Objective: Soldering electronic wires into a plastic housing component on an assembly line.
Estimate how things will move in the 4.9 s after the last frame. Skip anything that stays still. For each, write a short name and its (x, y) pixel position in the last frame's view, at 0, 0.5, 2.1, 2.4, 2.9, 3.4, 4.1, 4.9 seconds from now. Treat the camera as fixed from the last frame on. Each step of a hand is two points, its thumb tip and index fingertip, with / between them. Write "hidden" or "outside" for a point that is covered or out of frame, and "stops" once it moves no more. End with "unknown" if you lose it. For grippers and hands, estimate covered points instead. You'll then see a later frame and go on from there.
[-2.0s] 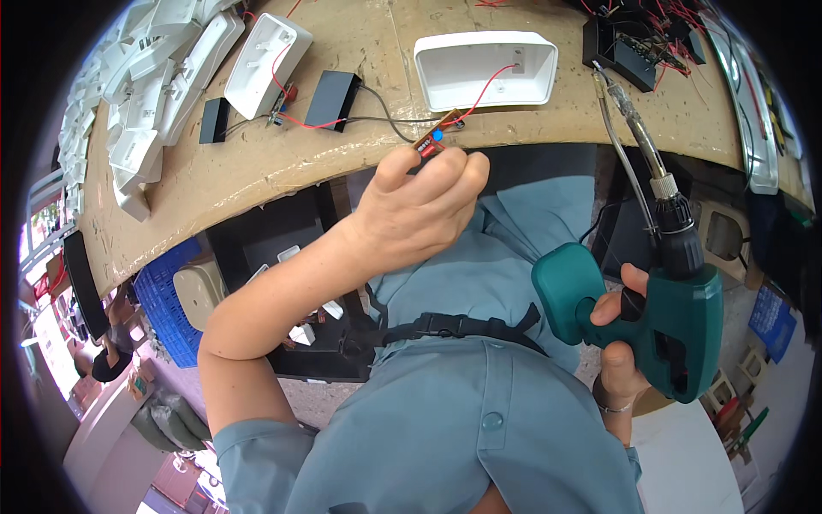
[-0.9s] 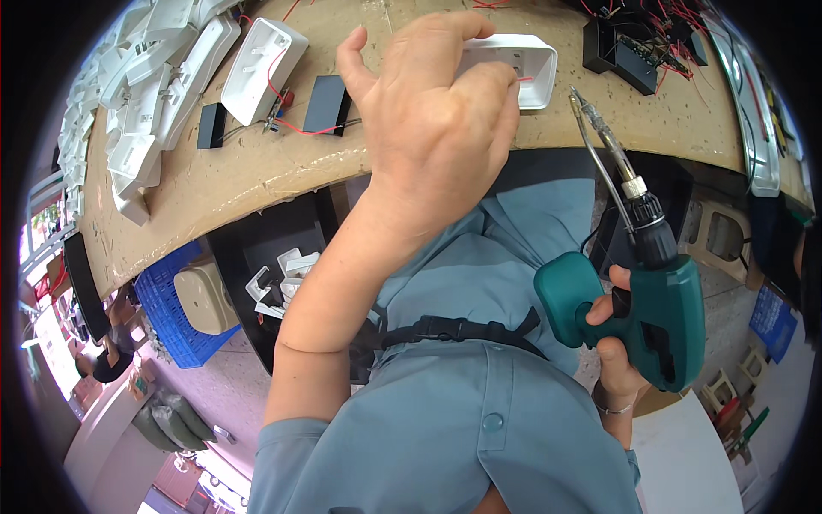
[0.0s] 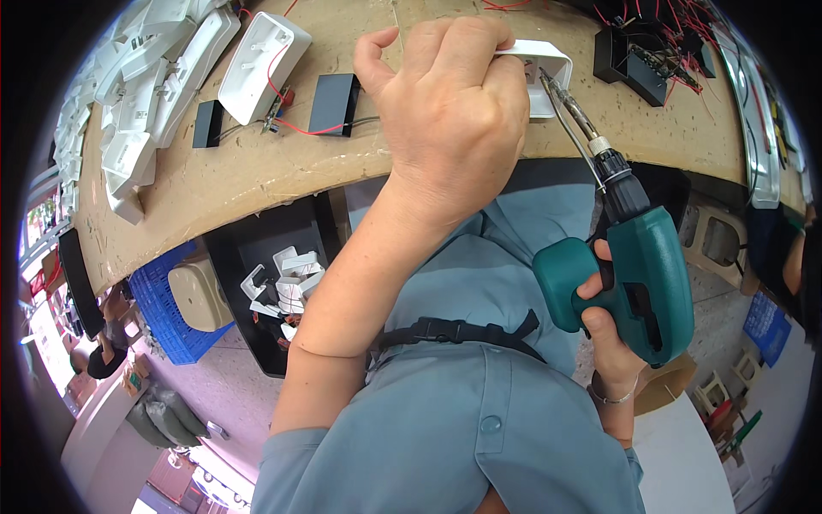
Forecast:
green soldering gun: (640, 263) (640, 250) (636, 248) (635, 244) (643, 274) (670, 298) (664, 284) (667, 268)
white plastic housing: (529, 77) (530, 76) (532, 77) (531, 76) (526, 73) (516, 77) (296, 302) (268, 270)
black box with wired circuit board: (334, 104) (335, 105) (336, 105) (335, 105) (331, 107) (332, 103) (280, 335) (273, 335)
left hand: (501, 76)/(499, 81) (500, 79)/(499, 85) (520, 43)/(519, 50) (501, 80)/(497, 86) (514, 58)/(514, 57) (504, 75)/(500, 33) (294, 298)/(290, 274) (93, 183)/(92, 184)
right hand: (578, 316)/(615, 245) (579, 301)/(615, 235) (569, 299)/(596, 265) (572, 297)/(611, 234) (573, 324)/(617, 254) (602, 338)/(641, 259) (609, 333)/(647, 250) (618, 310)/(656, 237)

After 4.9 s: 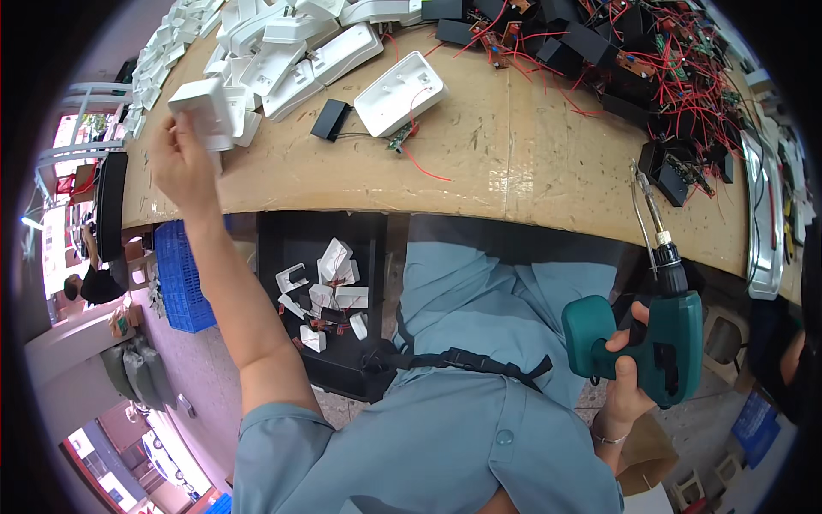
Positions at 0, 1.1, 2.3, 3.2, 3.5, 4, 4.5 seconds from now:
green soldering gun: (665, 332) (682, 352) (678, 278) (658, 227) (665, 262) (687, 354) (684, 300)
white plastic housing: (203, 113) (557, 173) (557, 173) (572, 175) stops
black box with wired circuit board: hidden (647, 103) (453, 138) (388, 183) (428, 190) (438, 194) (468, 219)
left hand: (207, 109)/(202, 110) (661, 56)/(702, 36) (424, 175)/(445, 154) (507, 157)/(519, 143) (559, 207)/(572, 195) (573, 216)/(582, 209) (581, 300)/(579, 292)
right hand: (623, 358)/(661, 309) (639, 369)/(670, 329) (652, 326)/(659, 244) (641, 266)/(647, 187) (640, 304)/(654, 217) (632, 375)/(675, 316) (607, 322)/(666, 266)

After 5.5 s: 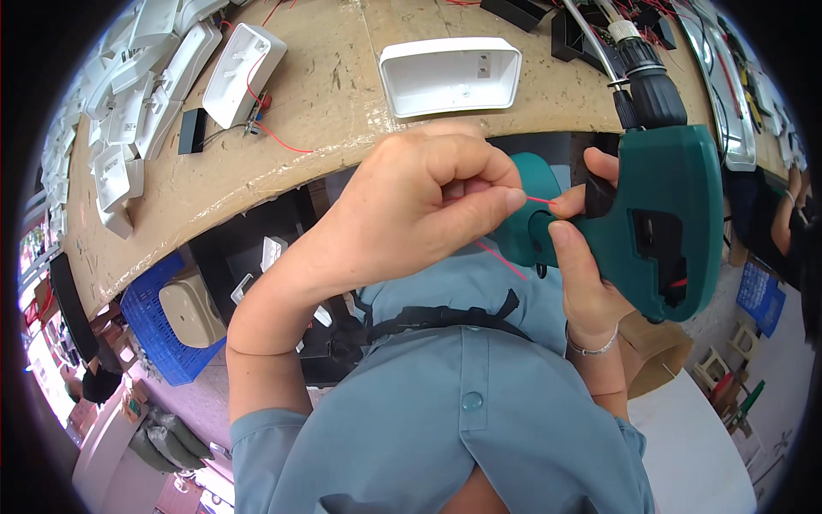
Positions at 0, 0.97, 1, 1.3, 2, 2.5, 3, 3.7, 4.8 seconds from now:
green soldering gun: (659, 193) (703, 240) (700, 240) (666, 289) (602, 244) (605, 225) stops
white plastic housing: (451, 77) (451, 77) (451, 77) (451, 77) (463, 72) (483, 74) (472, 72) stops
black box with wired circuit board: (339, 186) (181, 141) (176, 140) (283, 151) (279, 152) (292, 149) (284, 152) stops
left hand: (507, 205)/(501, 201) (312, 100)/(309, 89) (347, 95)/(345, 81) (443, 115)/(441, 104) (462, 65)/(456, 62) (447, 80)/(446, 73) stops
right hand: (554, 221)/(615, 150) (607, 251)/(665, 187) (608, 253)/(667, 189) (597, 309)/(628, 245) (549, 294)/(564, 236) (547, 280)/(566, 226) (550, 279)/(569, 239) (547, 281)/(581, 214) (547, 283)/(569, 227)

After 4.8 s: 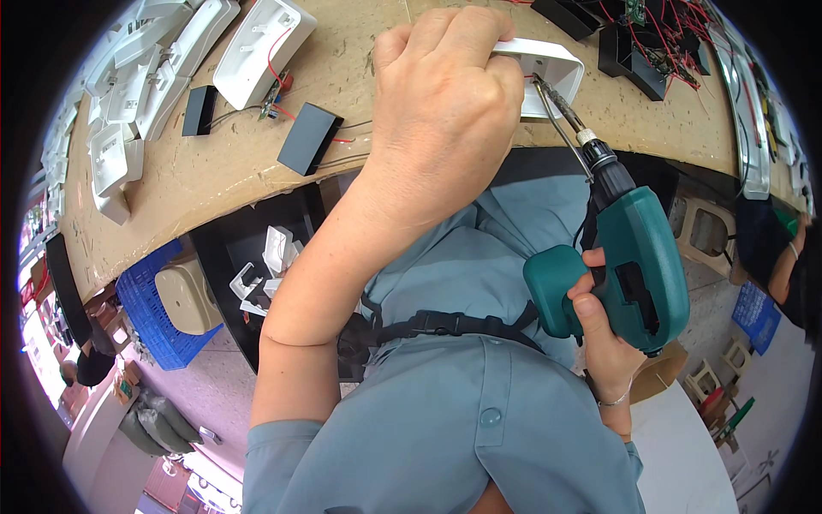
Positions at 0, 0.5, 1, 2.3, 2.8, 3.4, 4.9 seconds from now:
green soldering gun: (636, 244) (636, 250) (647, 282) (787, 321) (704, 271) (663, 241) (673, 197)
white plastic housing: (529, 78) (530, 78) (527, 78) (519, 79) (498, 79) stops
black box with wired circuit board: (310, 139) (309, 140) (304, 143) (305, 142) (309, 136) (431, 133) (322, 153)
left hand: (500, 79)/(498, 74) (501, 78)/(499, 74) (512, 71)/(508, 66) (487, 95)/(490, 79) (399, 201)/(420, 185) (411, 152)/(419, 112) (485, 143)/(505, 127)
right hand: (574, 301)/(600, 246) (573, 305)/(609, 241) (586, 324)/(622, 255) unknown

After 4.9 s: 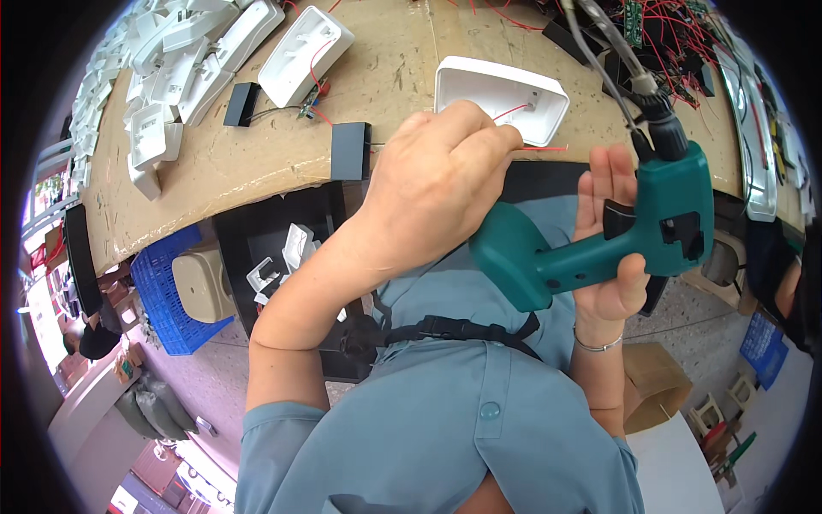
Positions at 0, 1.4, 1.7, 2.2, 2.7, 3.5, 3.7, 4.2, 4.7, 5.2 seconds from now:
green soldering gun: (665, 206) (662, 178) (682, 185) (636, 320) (601, 287) (599, 264) (594, 262) (597, 261) (598, 267) (600, 286)
white plastic housing: (502, 99) (502, 99) (502, 99) (521, 100) (526, 101) stops
left hand: (495, 155)/(512, 140) (534, 203)/(547, 185) (522, 183)/(537, 169) (499, 108)/(497, 105) (504, 108)/(500, 104) stops
right hand: (636, 267)/(624, 154) (575, 208)/(628, 149) (593, 204)/(646, 157) (578, 333)/(608, 284) (542, 311)/(566, 280) (538, 297)/(566, 264) (536, 298)/(572, 262) (534, 299)/(578, 256) (535, 302)/(560, 274) (539, 312)/(558, 293)

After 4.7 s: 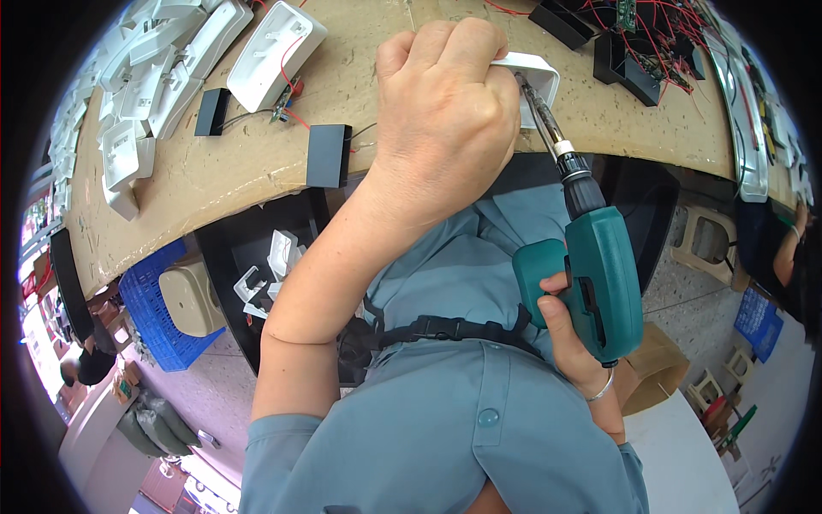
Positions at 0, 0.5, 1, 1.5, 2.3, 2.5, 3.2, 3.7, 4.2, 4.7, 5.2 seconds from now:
green soldering gun: (597, 260) (600, 279) (629, 307) (628, 308) (617, 269) (619, 262) (621, 274) (656, 297) (656, 280) (650, 274) (646, 262)
white plastic housing: (520, 90) (519, 88) (507, 82) (509, 83) (517, 90) (520, 90) (522, 90) (518, 88) (369, 289) (243, 333) (243, 333)
black box with wired circuit board: (329, 155) (329, 156) (329, 156) (328, 157) (328, 157) (329, 155) (329, 156) (329, 150) (355, 342) (276, 342) hidden
left hand: (497, 94)/(492, 91) (496, 95)/(489, 90) (512, 68)/(508, 61) (515, 68)/(510, 64) (494, 103)/(485, 97) (494, 101)/(485, 100) (499, 70)/(510, 54) (494, 97)/(522, 53) (348, 311)/(373, 243) (200, 208)/(196, 190) (138, 98)/(129, 67)
right hand: (534, 299)/(559, 268) (539, 309)/(557, 289) (559, 327)/(589, 266) (561, 328)/(590, 267) (559, 313)/(579, 267) (560, 307)/(581, 261) (562, 324)/(586, 266) (589, 323)/(627, 265) (600, 309)/(636, 252) (593, 308)/(633, 245) (592, 293)/(626, 236)

